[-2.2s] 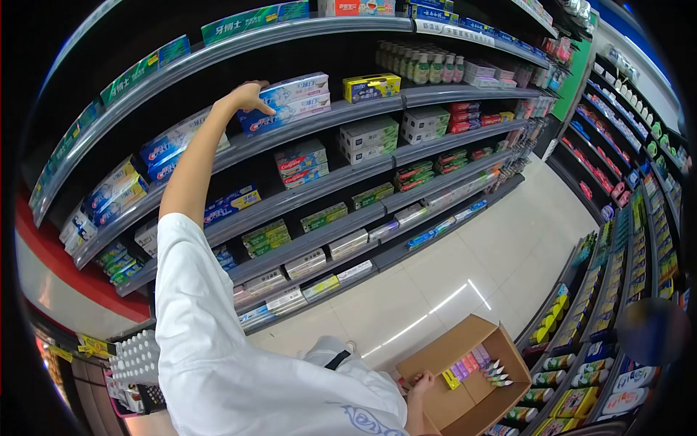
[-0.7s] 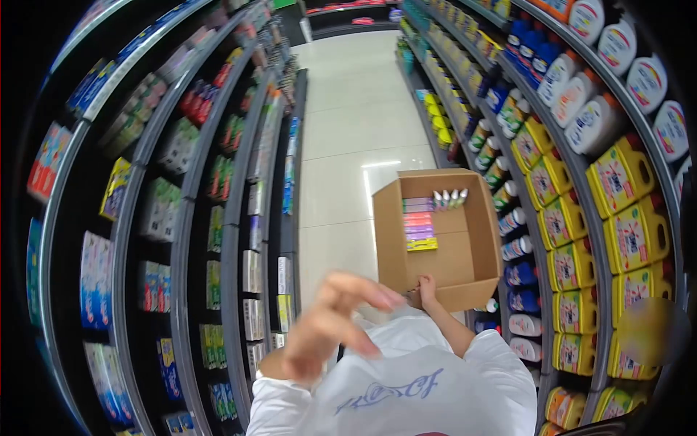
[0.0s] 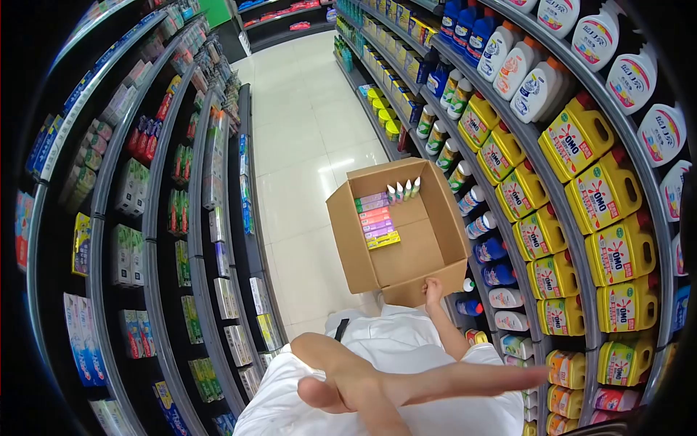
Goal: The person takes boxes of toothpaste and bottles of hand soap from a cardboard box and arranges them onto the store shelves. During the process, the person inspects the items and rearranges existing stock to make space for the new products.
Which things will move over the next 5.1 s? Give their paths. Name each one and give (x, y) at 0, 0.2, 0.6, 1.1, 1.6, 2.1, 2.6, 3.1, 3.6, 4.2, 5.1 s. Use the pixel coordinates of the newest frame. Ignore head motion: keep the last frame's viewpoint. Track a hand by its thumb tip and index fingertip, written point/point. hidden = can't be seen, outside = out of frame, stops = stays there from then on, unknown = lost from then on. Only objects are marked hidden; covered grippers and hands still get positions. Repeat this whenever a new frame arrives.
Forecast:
pair of yellow toothpaste boxes: (383, 240) (383, 240) (383, 240) (383, 240) (383, 240) (383, 240) (383, 240) (381, 244) (389, 250) (343, 236) (335, 308)
left hand: (277, 365)/outside (260, 318)/(508, 422) (336, 294)/(458, 435) (229, 389)/(255, 412) (306, 329)/(334, 343) (327, 373)/(331, 378) (368, 409)/(373, 414) (364, 400)/(370, 403) (351, 385)/(356, 386) (336, 288)/(319, 277) (344, 327)/(341, 283)
right hand: (427, 277)/(426, 277) (425, 280)/(423, 280) (427, 284)/(425, 284) (432, 289)/(430, 289) (430, 267)/(429, 267) (397, 250)/(396, 243) (395, 247)/(392, 229) (394, 249)/(392, 235) (396, 257)/(400, 250) (372, 253)/(368, 232) (383, 330)/(361, 297)

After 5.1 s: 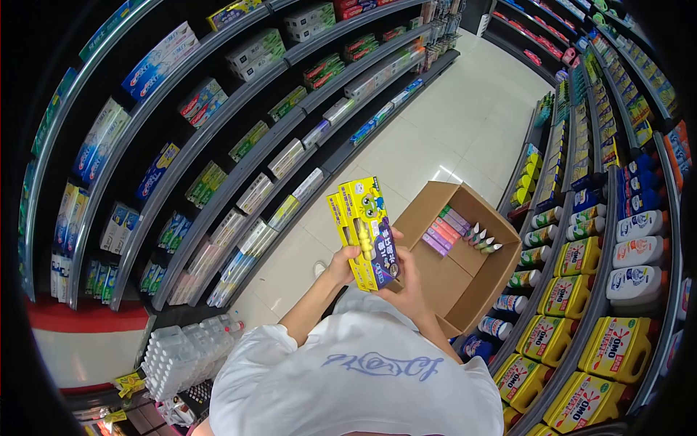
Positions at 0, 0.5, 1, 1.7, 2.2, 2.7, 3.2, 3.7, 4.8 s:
pair of yellow toothpaste boxes: (365, 233) (364, 243) (359, 243) (357, 243) (349, 243) (350, 243) (353, 252) (357, 247) (270, 20)
left hand: (356, 249)/(390, 224) (358, 256)/(384, 230) (331, 235)/(374, 221) (352, 246)/(366, 236) (341, 244)/(355, 235) (344, 245)/(356, 234) (339, 240)/(362, 241) (367, 249)/(340, 227) (272, 33)/outside
right hand: (371, 291)/(388, 251) (373, 296)/(384, 252) (380, 283)/(387, 251) (360, 293)/(372, 261) (352, 292)/(362, 262) (361, 280)/(361, 259) (361, 279)/(356, 256) (364, 271)/(372, 238) (394, 259)/(403, 256)

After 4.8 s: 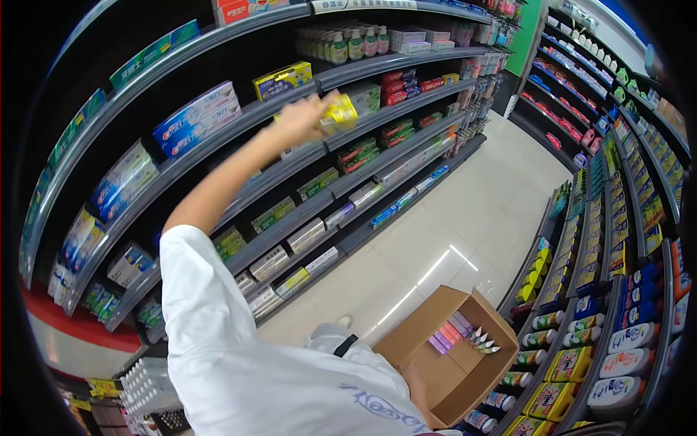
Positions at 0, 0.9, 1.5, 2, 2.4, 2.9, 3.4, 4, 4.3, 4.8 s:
pair of yellow toothpaste boxes: (321, 116) (283, 62) stops
left hand: (322, 136)/(338, 94) (285, 70)/(286, 48) (281, 66)/(251, 51) (278, 74)/(268, 77) (280, 76)/(274, 77) (271, 69)/(260, 71) (257, 65)/(262, 73) (268, 75)/(261, 77) (267, 75)/(260, 74) (277, 73)/(263, 72)

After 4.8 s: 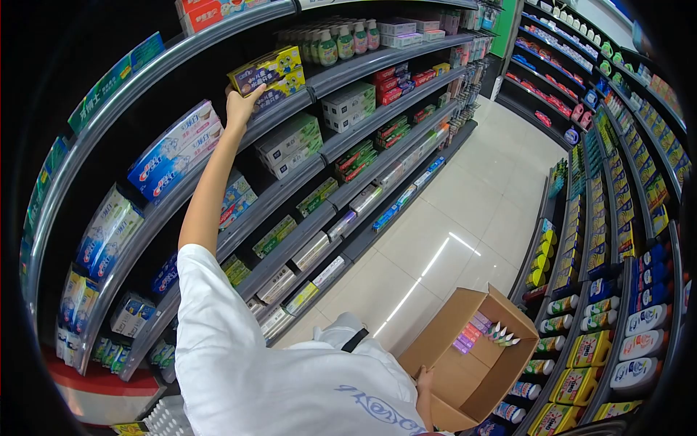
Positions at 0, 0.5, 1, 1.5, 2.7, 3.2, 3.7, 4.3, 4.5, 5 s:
left hand: (263, 85)/(245, 85) (262, 84)/(246, 87) (255, 81)/(230, 81) (257, 73)/(246, 60) (256, 88)/(234, 88) (257, 88)/(234, 86) (256, 89)/(236, 90) (256, 88)/(238, 98) (255, 88)/(237, 95) (259, 93)/(226, 84)

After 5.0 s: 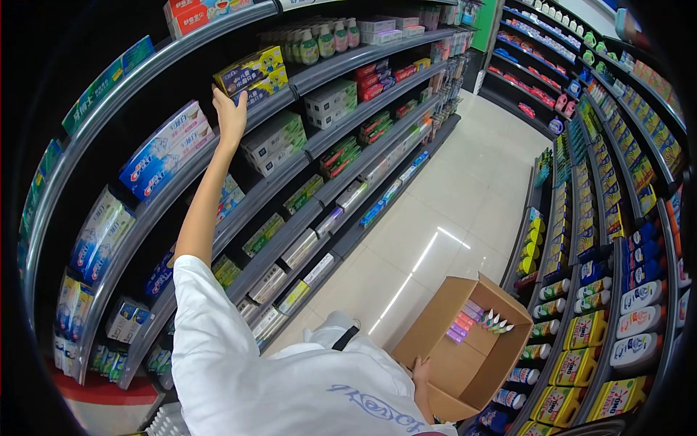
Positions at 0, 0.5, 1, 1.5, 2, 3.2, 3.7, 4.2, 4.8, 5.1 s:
left hand: (244, 92)/(213, 84) (242, 92)/(220, 84) (251, 98)/(223, 84) (253, 101)/(224, 84) (253, 101)/(225, 84) (327, 288)/(326, 291) (351, 319)/(351, 320) (361, 333)/(362, 333) (353, 346)/(353, 348) (340, 367)/(340, 368)

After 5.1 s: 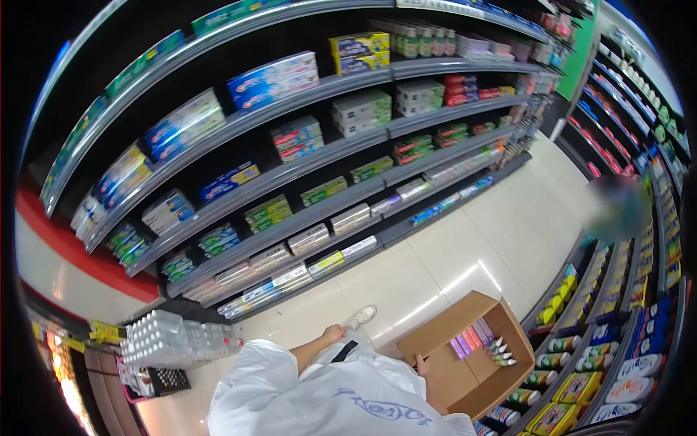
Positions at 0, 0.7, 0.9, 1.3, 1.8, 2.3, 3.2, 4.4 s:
purple and white toothpaste box: (457, 349) (457, 349) (457, 349) (457, 349) (457, 349) (457, 344) (452, 353) (389, 232)
purple and white toothpaste box: (463, 344) (463, 344) (463, 344) (463, 344) (463, 344) (464, 340) (460, 353) (413, 243)
left hand: (345, 331)/(345, 333) (335, 351)/(330, 352) (337, 345)/(332, 343) (337, 345)/(331, 344) (320, 359)/(317, 361) (304, 369)/(302, 372) (316, 349)/(316, 351) (394, 226)/(397, 229)
right hand: (417, 353)/(418, 354) (421, 361)/(418, 364) (422, 361)/(419, 366) (422, 360)/(421, 363) (443, 361)/(457, 356) (462, 352)/(470, 342) (450, 361)/(459, 361) (414, 256)/(418, 246)

